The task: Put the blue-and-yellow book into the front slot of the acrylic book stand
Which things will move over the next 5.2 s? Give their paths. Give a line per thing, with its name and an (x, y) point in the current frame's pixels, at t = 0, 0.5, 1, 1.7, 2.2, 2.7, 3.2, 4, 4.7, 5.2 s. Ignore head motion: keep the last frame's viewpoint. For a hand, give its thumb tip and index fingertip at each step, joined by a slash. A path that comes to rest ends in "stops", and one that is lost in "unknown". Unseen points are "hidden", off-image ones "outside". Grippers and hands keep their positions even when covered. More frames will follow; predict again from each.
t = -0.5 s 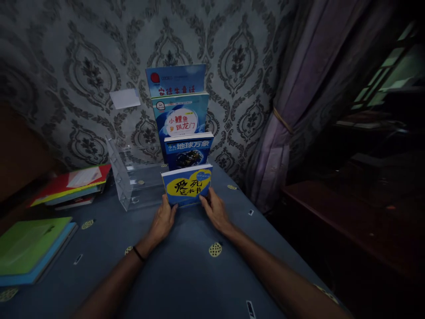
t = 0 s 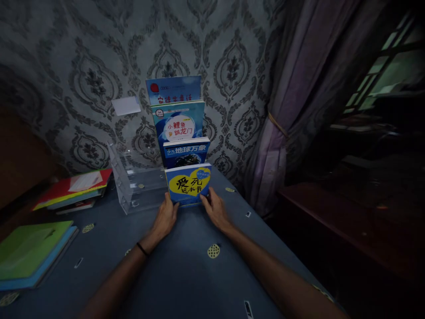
blue book with yellow heart: (189, 184) (192, 180) (190, 171) (184, 147) (188, 143) (188, 144) (185, 150) (185, 156) stops
left hand: (178, 203)/(173, 191) (182, 196)/(180, 191) (180, 189)/(177, 181) (174, 165)/(169, 156) (172, 162)/(169, 155) (172, 162)/(169, 157) (172, 166)/(168, 164) (172, 168)/(165, 164) (172, 170)/(168, 170) (170, 169)/(168, 165)
right hand: (201, 195)/(201, 194) (206, 188)/(209, 192) (205, 177)/(208, 184) (198, 153)/(200, 158) (199, 151)/(200, 154) (200, 152)/(200, 152) (199, 157)/(199, 155) (201, 159)/(201, 153) (202, 158)/(198, 147) (201, 159)/(199, 152)

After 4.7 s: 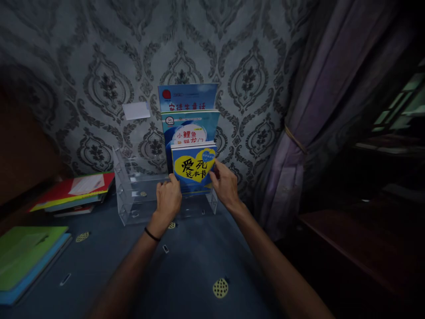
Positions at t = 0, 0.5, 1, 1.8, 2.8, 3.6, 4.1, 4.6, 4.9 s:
left hand: (177, 181)/(173, 181) (175, 180)/(173, 175) (174, 179)/(172, 167) (173, 177)/(171, 160) (164, 174)/(169, 160) (165, 179)/(174, 174) (168, 181)/(175, 178) (161, 213)/(170, 201) (148, 237)/(155, 227)
right hand: (211, 172)/(208, 159) (210, 172)/(208, 164) (210, 172)/(208, 167) (212, 172)/(209, 168) (213, 172)/(211, 170) (211, 183)/(211, 176) (211, 187)/(210, 178) (189, 237)/(180, 229) (183, 246)/(173, 242)

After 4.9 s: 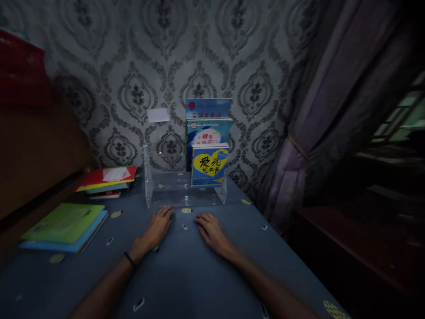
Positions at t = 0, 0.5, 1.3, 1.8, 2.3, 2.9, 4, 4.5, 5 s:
green book with girl illustration: (65, 222) (65, 222) (97, 215) (116, 227) (126, 226) (170, 226) (188, 244) stops
left hand: (171, 217)/(176, 210) (154, 211)/(152, 214) (108, 213)/(94, 213) (145, 249)/(139, 229) (102, 234)/(119, 222) (157, 232)/(158, 240) (170, 222)/(171, 216) (169, 221)/(172, 215) (185, 219)/(189, 213)
right hand: (201, 225)/(192, 222) (199, 226)/(193, 223) (198, 226)/(193, 222) (196, 228)/(190, 226) (194, 230)/(187, 227) (189, 228)/(183, 217) (189, 224)/(184, 220) (198, 219)/(194, 210) (202, 218)/(196, 211)

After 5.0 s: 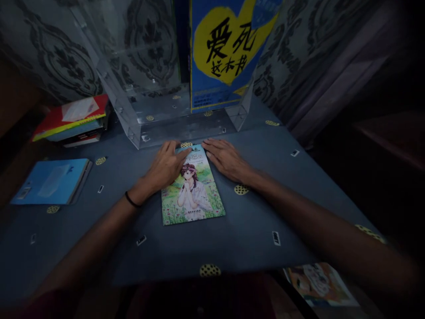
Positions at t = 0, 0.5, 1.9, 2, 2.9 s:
left hand: (184, 158)/(190, 150) (204, 214)/(228, 214) (159, 169)/(166, 157) (159, 167)/(163, 154) (162, 165)/(162, 161)
right hand: (206, 154)/(198, 146) (207, 155)/(197, 146) (192, 175)/(189, 161) (192, 174)/(187, 161) (191, 174)/(188, 157)

